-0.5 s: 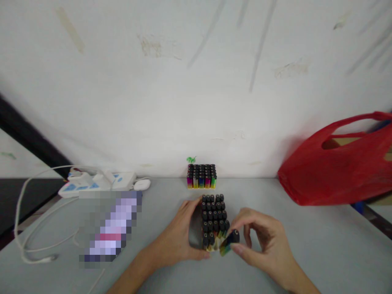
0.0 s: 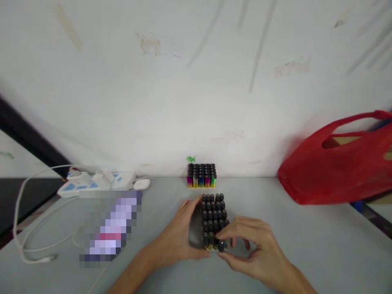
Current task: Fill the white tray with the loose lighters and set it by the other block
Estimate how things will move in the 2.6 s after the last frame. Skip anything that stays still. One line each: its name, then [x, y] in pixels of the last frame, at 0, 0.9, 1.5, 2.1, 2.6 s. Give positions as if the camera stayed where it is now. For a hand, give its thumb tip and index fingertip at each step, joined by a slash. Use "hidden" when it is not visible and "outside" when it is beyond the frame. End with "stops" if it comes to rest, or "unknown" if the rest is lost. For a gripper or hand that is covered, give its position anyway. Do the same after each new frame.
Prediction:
left hand: [212, 259]/[207, 198] [212, 259]/[208, 198] [213, 262]/[198, 190] [197, 214]/[194, 193] [196, 215]/[199, 197]
right hand: [219, 253]/[218, 246] [220, 248]/[218, 237] [230, 224]/[225, 201] [219, 225]/[225, 197] [215, 228]/[225, 200]

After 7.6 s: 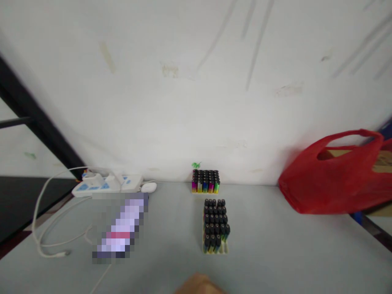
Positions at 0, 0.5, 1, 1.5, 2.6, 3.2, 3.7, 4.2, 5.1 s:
partly filled white tray of lighters: [216, 226] [216, 226] [216, 226] [215, 210] [213, 222] [221, 227] [221, 230] [234, 219] [237, 187]

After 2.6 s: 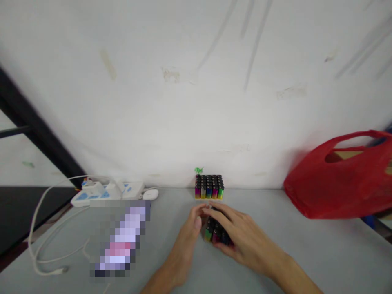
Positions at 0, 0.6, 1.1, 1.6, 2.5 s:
partly filled white tray of lighters: [217, 229] [226, 234] [226, 237] [239, 225] [241, 191]
left hand: [200, 217]/[208, 205] [220, 256]/[219, 217] [216, 265]/[213, 211] [211, 250]/[209, 209] [202, 226]/[198, 201]
right hand: [220, 243]/[204, 211] [228, 253]/[222, 206] [235, 262]/[235, 206] [247, 242]/[244, 201] [243, 202]/[250, 183]

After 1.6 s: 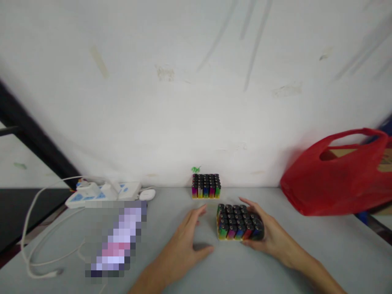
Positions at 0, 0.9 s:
partly filled white tray of lighters: [236, 223] [238, 190]
left hand: [207, 249]/[206, 208] [198, 225]/[195, 200]
right hand: [244, 240]/[241, 200] [240, 201]/[246, 182]

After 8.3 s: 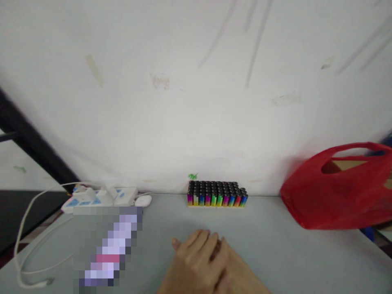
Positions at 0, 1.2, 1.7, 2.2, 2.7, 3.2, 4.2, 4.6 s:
partly filled white tray of lighters: [232, 195] [232, 195] [231, 195] [234, 200] [234, 201] [235, 202] stops
left hand: [228, 270]/[228, 246] [189, 217]/[185, 201] [187, 216]/[184, 202] [187, 217]/[183, 200] [186, 217]/[182, 199] [194, 226]/[187, 198] [197, 225]/[191, 207] [188, 228]/[184, 197]
right hand: [193, 251]/[187, 251] [241, 217]/[243, 199] [239, 208]/[241, 194] [237, 215]/[245, 195] [234, 220]/[244, 194] [233, 219]/[244, 196] [230, 219]/[241, 201] [231, 220]/[242, 200]

